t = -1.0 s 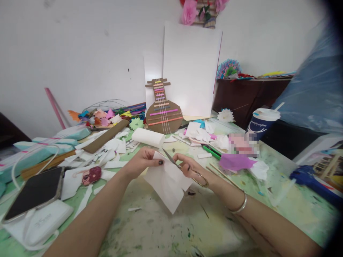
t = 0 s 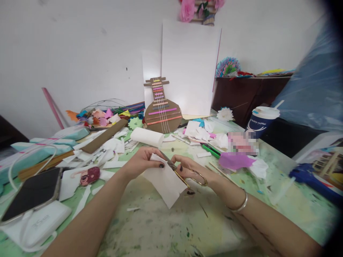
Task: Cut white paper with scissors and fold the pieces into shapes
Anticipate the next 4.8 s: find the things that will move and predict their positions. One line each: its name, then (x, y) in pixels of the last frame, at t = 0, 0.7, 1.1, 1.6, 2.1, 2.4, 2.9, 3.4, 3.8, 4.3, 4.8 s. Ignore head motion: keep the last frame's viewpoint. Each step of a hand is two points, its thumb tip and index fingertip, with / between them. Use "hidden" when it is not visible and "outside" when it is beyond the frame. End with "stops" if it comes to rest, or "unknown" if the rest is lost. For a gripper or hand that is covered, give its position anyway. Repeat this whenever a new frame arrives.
white paper sheet: (166, 181) (167, 181) (165, 183) (164, 183) (165, 184) (162, 177) (160, 177) (162, 174) (162, 171) (160, 174) (159, 177)
gold-handled scissors: (177, 171) (176, 168) (176, 167) (176, 168) (176, 168) (187, 149) (190, 144) stops
narrow white paper strip: hidden hidden hidden hidden hidden hidden hidden (192, 146) (195, 153) stops
left hand: (165, 165)/(166, 161) (165, 164)/(165, 159) (164, 164)/(163, 161) (164, 164)/(162, 161) (166, 167)/(165, 163) (164, 158)/(162, 156) (162, 153)/(163, 152) (162, 159)/(162, 153) (161, 159)/(159, 156) (151, 165)/(152, 162) (143, 172)/(150, 173)
right hand: (173, 170)/(173, 170) (175, 165)/(173, 168) (175, 168)/(174, 167) (171, 169)/(175, 167) (172, 169)/(175, 169) (181, 149)/(184, 149) (171, 171)/(169, 155) (196, 149)/(190, 142) (177, 163)/(174, 156) (177, 172)/(172, 173) (175, 181)/(172, 182)

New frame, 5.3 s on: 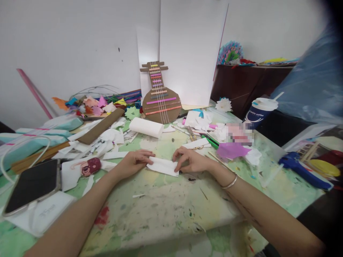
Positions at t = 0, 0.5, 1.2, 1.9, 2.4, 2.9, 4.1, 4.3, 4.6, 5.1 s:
left hand: (148, 163)/(153, 164) (145, 165)/(153, 163) (155, 158)/(154, 155) (155, 155)/(156, 156) (155, 154)/(156, 154) (156, 153)/(156, 151) (152, 151)/(149, 152) (153, 157)/(150, 152) (153, 158)/(152, 152) (152, 158)/(152, 154)

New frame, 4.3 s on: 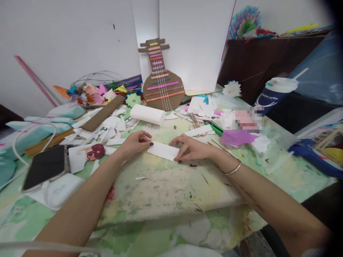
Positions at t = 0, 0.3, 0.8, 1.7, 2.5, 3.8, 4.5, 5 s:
narrow white paper strip: (199, 131) (199, 131) (199, 131) (199, 131) (199, 131) (199, 131) (199, 131) (193, 134)
left hand: (154, 143)/(151, 139) (154, 145)/(154, 139) (153, 145)/(154, 141) (159, 160)/(168, 152) (152, 159)/(161, 146) (151, 157)/(156, 143) (146, 158)/(153, 142) (151, 146)/(149, 144)
right hand: (179, 161)/(175, 161) (179, 161)/(175, 162) (179, 161)/(175, 163) (181, 162)/(176, 163) (183, 157)/(185, 161) (182, 169)/(180, 154) (195, 132)/(193, 131) (196, 127)/(195, 123)

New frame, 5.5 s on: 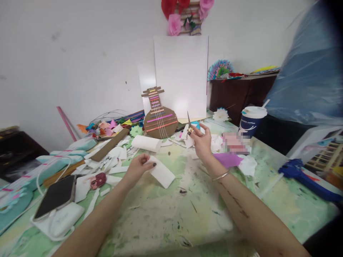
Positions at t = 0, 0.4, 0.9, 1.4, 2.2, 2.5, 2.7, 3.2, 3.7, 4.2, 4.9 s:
white paper sheet: (161, 172) (157, 165) (153, 180) (152, 167) (148, 169) (151, 173) (153, 171) (157, 180) stops
gold-handled scissors: (190, 128) (184, 139) (170, 150) (165, 159) (170, 153) (170, 158) (172, 155) (168, 157) (168, 158) (169, 157) (171, 156)
narrow white paper strip: (188, 139) (189, 145) (174, 177) (170, 177) stops
left hand: (156, 163)/(149, 161) (152, 152)/(147, 147) (156, 159)/(156, 152) (153, 155)/(150, 150) (152, 157)/(155, 156) (153, 161)/(156, 157) (155, 162)/(158, 159) (164, 169)/(166, 171) (164, 168)/(165, 172) (164, 167)/(165, 171) (160, 162)/(154, 174)
right hand: (190, 133)/(198, 125) (182, 137)/(184, 133) (166, 152)/(168, 148) (156, 168)/(164, 159) (162, 160)/(165, 157) (164, 171)/(165, 160) (165, 166)/(166, 155) (161, 165)/(162, 160) (160, 167)/(162, 162) (161, 164)/(164, 162) (160, 160)/(166, 158)

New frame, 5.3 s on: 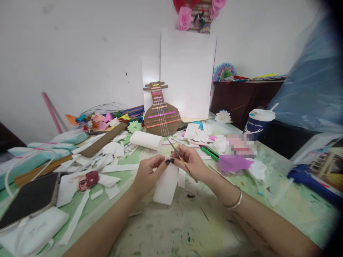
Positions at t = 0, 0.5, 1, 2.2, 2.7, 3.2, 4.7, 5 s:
white paper sheet: (166, 183) (163, 179) (168, 175) (172, 174) (172, 180) (164, 172) (141, 152) (141, 152)
gold-handled scissors: (180, 157) (179, 161) (183, 154) (182, 157) (179, 161) (176, 162) (171, 169) (172, 169)
left hand: (168, 161)/(169, 166) (163, 157)/(162, 164) (163, 157)/(162, 164) (160, 156)/(161, 162) (170, 159)/(168, 157) (158, 152)/(156, 153) (148, 148)/(146, 143) (147, 149)/(146, 143)
right hand: (169, 162)/(175, 160) (169, 167)/(175, 163) (171, 160)/(177, 154) (171, 158)/(174, 151) (167, 165)/(169, 153) (167, 168)/(168, 157) (172, 165)/(167, 183) (174, 163)/(168, 185)

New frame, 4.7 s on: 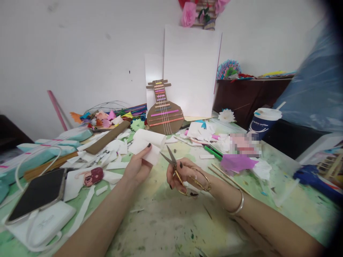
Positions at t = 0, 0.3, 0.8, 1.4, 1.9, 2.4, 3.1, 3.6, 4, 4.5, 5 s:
white paper sheet: (145, 150) (145, 150) (145, 151) (145, 151) (146, 152) (151, 151) (154, 151) (150, 149) stops
left hand: (151, 146)/(150, 141) (151, 147)/(149, 141) (150, 147)/(149, 143) (151, 148)/(151, 143) (153, 148)/(153, 144) (160, 149)/(157, 141) (165, 154)/(164, 150) (162, 152)/(158, 141) (162, 152)/(161, 146) (162, 152)/(160, 142) (161, 152)/(158, 141)
right hand: (177, 163)/(171, 181) (179, 161)/(172, 183) (177, 172)/(177, 189) (176, 169)/(176, 189) (179, 162)/(173, 186) (179, 160)/(170, 181) (180, 159)/(171, 175) (175, 155)/(167, 170) (177, 157)/(170, 172) (180, 155)/(172, 175) (175, 159)/(170, 176)

